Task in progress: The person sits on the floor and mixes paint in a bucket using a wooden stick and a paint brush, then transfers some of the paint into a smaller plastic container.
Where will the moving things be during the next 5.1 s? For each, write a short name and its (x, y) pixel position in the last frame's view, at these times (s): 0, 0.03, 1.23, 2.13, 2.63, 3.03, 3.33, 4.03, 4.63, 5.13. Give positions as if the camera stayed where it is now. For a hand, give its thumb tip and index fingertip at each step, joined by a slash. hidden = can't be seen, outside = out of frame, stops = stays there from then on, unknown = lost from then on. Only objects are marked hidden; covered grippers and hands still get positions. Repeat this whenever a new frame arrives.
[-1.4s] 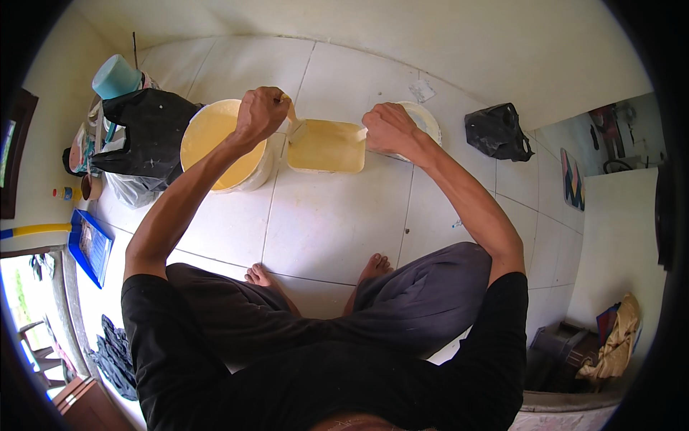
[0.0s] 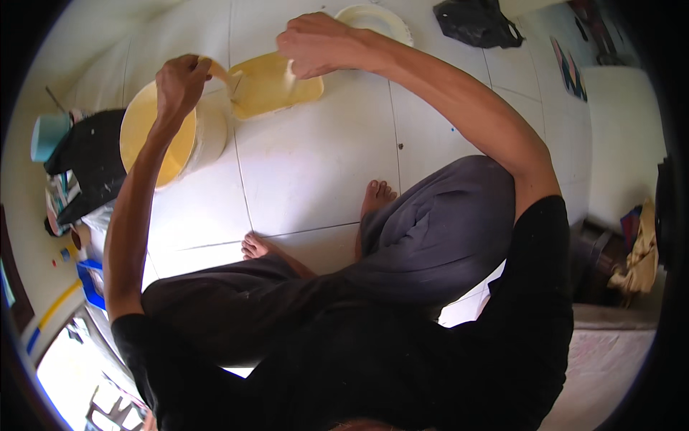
yellow-handled paint brush: (223, 74) (226, 76) (220, 64) (221, 64) (226, 66) (224, 62) (224, 63) (227, 64) (235, 63) (252, 62)
flat wooden stirring stick: (290, 71) (289, 69) (301, 60) (293, 71) (282, 76) (280, 80) (296, 66) (286, 56) (297, 72) (320, 74)
left hand: (207, 59)/(207, 66) (207, 59)/(207, 66) (203, 49)/(203, 53) (206, 51)/(205, 55) (210, 51)/(209, 55) (211, 48)/(208, 59) (212, 49)/(209, 57) (214, 49)/(212, 58) (224, 49)/(221, 53) (245, 46)/(246, 46)
right hand: (316, 58)/(317, 50) (314, 59)/(317, 52) (328, 53)/(327, 44) (319, 64)/(320, 58) (319, 65)/(319, 60) (319, 63)/(323, 57) (325, 55)/(329, 51) (323, 56)/(324, 49) (327, 54)/(333, 51) (357, 68)/(361, 64)

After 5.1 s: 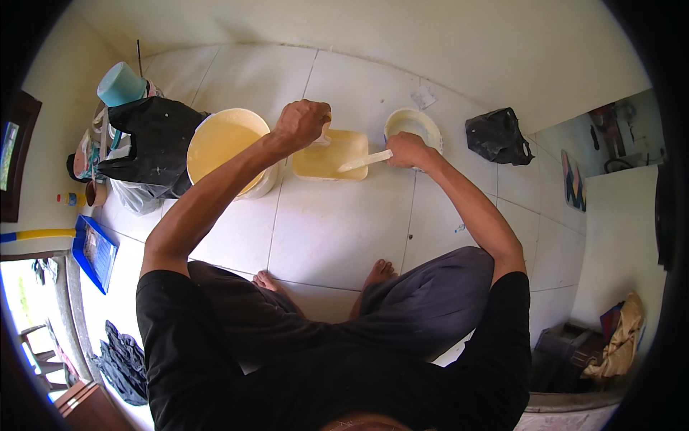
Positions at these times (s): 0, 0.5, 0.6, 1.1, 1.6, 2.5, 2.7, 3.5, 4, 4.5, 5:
yellow-handled paint brush: (324, 131) (329, 135) (327, 136) (315, 123) (323, 141) (325, 141) (327, 140) (335, 140) (334, 135) stops
flat wooden stirring stick: (369, 159) (367, 162) (364, 162) (359, 148) (363, 164) stops
white bucket of yellow paint: (233, 153) (233, 153) (233, 153) (233, 153) (233, 153) (233, 153) (231, 156) (245, 140) (267, 129) (268, 120) (268, 113)
left hand: (324, 117)/(323, 117) (331, 120)/(331, 118) (330, 120)/(330, 118) (312, 108)/(311, 107) (321, 119)/(319, 119) (196, 158)/(189, 178) (197, 179)/(202, 185) (231, 156)/(218, 150) (259, 151)/(243, 143) (275, 147)/(258, 137) (284, 149)/(269, 137)
right hand: (396, 162)/(400, 159) (388, 169)/(394, 164) (387, 168)/(394, 164) (377, 149)/(376, 144) (386, 169)/(391, 153) (325, 133)/(332, 131) (328, 134)/(334, 132) (335, 137)/(343, 137) (329, 134)/(338, 133) (334, 132)/(342, 134) (336, 131)/(343, 133)

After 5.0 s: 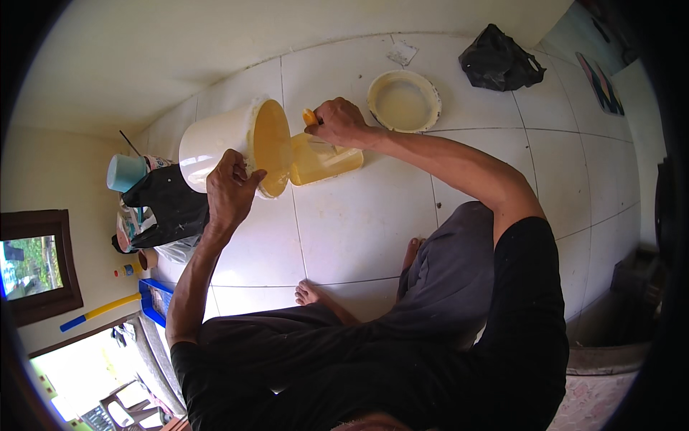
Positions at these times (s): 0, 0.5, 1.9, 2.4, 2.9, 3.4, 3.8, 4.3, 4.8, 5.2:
yellow-handled paint brush: (317, 134) (317, 133) (317, 131) (317, 130) (319, 129) (317, 130) (313, 133) (314, 123) (304, 129) (292, 147)
flat wooden stirring stick: (341, 156) (341, 156) (341, 156) (341, 156) (341, 156) (341, 156) (341, 156) (341, 156) (341, 156) (354, 147)
white bucket of yellow paint: (236, 148) (234, 144) hidden (237, 142) (249, 153) (235, 161) (230, 170) stops
right hand: (311, 131)/(322, 129) (310, 130)/(321, 125) (314, 130)/(321, 126) (313, 129)/(322, 124) (316, 128)/(333, 129) (312, 128)/(328, 128) (309, 130)/(324, 128) (312, 135)/(325, 125) (322, 140)/(330, 121) (376, 147)/(388, 137)

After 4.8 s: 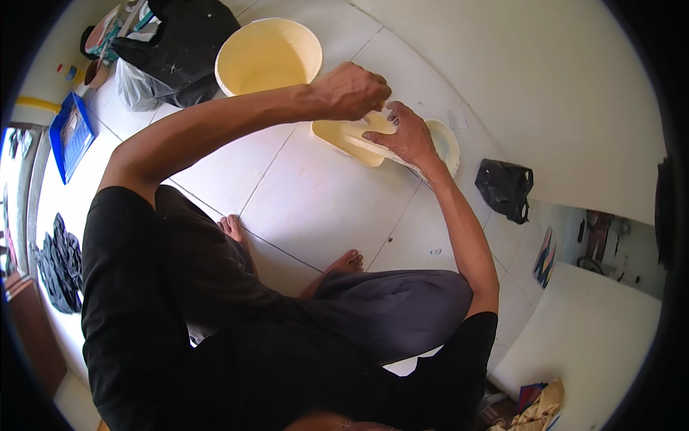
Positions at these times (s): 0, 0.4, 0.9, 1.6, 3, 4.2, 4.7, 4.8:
yellow-handled paint brush: (379, 108) (354, 108) (352, 97) stops
flat wooden stirring stick: (380, 150) (376, 148) (387, 151) (380, 153) (376, 146) (389, 132) (385, 143) (391, 137)
left hand: (376, 104)/(374, 100) (377, 90)/(369, 84) (363, 81)/(358, 76) (353, 80)/(350, 73) (358, 79)/(355, 72) (361, 73)/(352, 67) stops
right hand: (373, 126)/(389, 118) (391, 165)/(403, 165) (407, 152)/(415, 153) (407, 162)/(410, 159) (398, 149)/(400, 147) (401, 136)/(404, 132) (407, 146)/(412, 142) (408, 140)/(410, 138)

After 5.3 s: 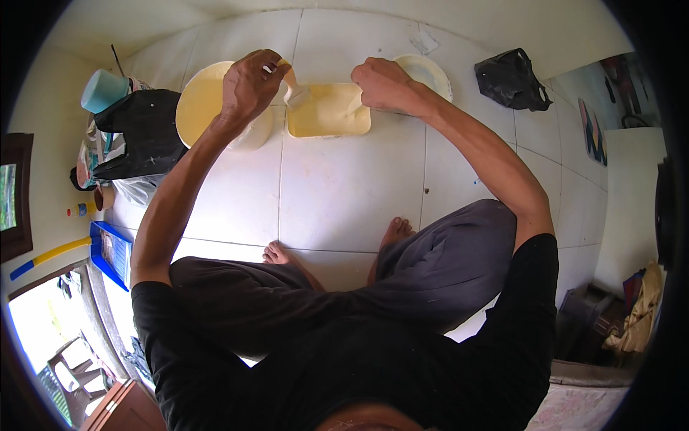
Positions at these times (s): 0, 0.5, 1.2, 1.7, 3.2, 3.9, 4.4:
yellow-handled paint brush: (292, 84) (289, 80) (291, 79) (293, 84) (296, 86) (293, 85) (298, 105)
flat wooden stirring stick: (356, 100) (328, 114) (340, 105) (344, 115) (357, 103) (365, 95) (365, 111)
right hand: (377, 95)/(376, 91) (348, 113)/(352, 108) (356, 105)/(364, 100) (362, 109)/(371, 106) (380, 98)/(387, 100) (387, 88)/(392, 84) (384, 90)/(385, 87)

